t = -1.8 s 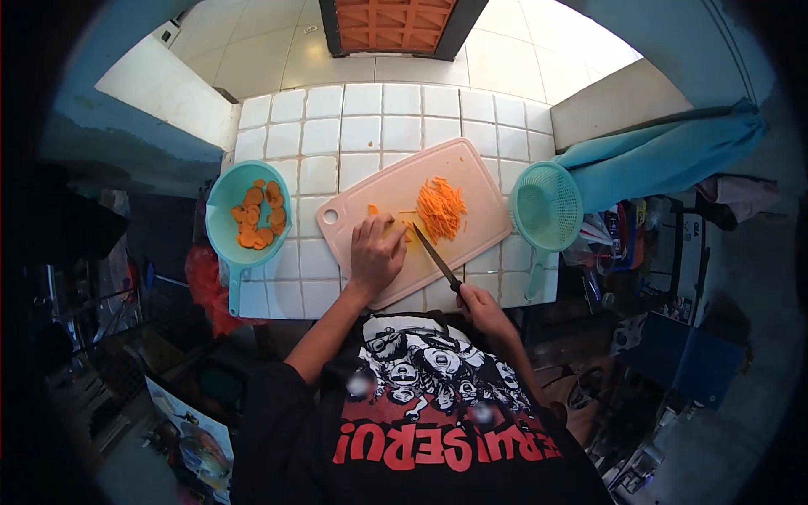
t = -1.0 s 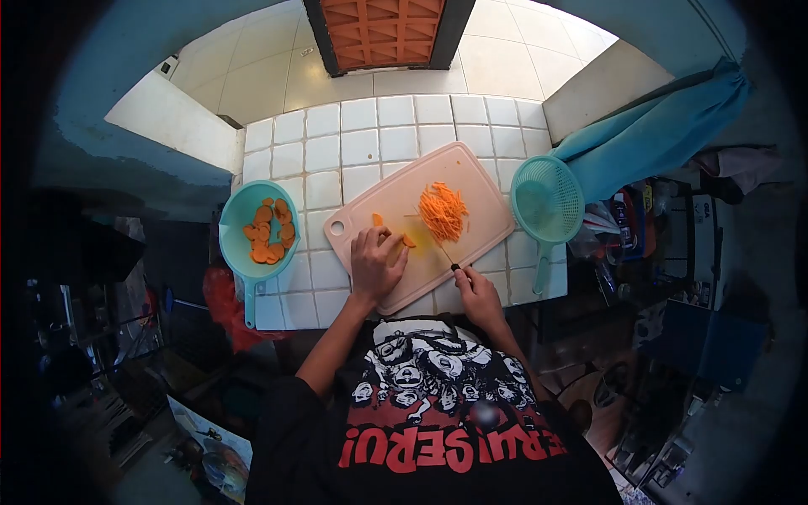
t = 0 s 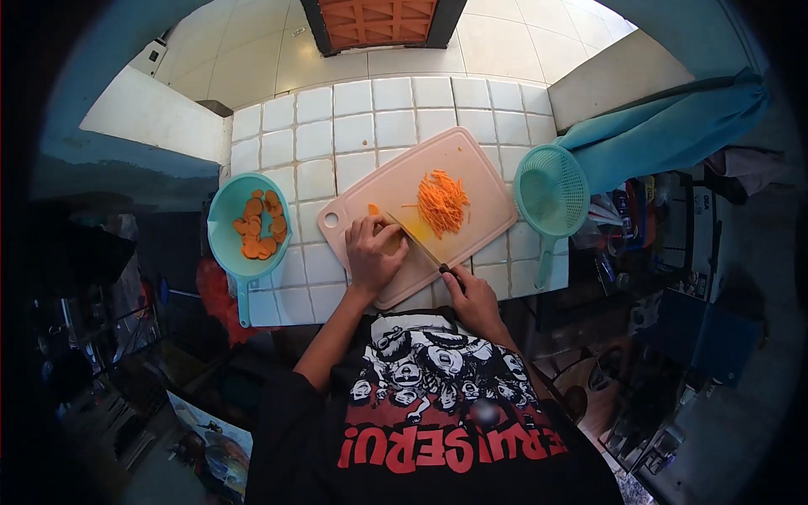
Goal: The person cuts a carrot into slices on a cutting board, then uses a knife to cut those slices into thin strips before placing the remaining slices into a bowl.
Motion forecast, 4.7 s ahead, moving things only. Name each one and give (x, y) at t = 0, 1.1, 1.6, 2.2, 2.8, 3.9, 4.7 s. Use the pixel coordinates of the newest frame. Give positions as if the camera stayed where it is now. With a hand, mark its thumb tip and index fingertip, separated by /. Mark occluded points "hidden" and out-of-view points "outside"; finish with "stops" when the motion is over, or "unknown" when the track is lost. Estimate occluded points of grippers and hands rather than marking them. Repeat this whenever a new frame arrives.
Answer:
black-handled kitchen knife: (428, 252) (440, 262) (451, 252) (439, 258) (433, 252) (441, 265) (434, 257)
right hand: (446, 275)/(448, 274) (460, 282)/(464, 296) (467, 275)/(465, 293) (452, 275)/(454, 283) (448, 273)/(449, 275) (459, 284)/(462, 293) (451, 283)/(457, 287)

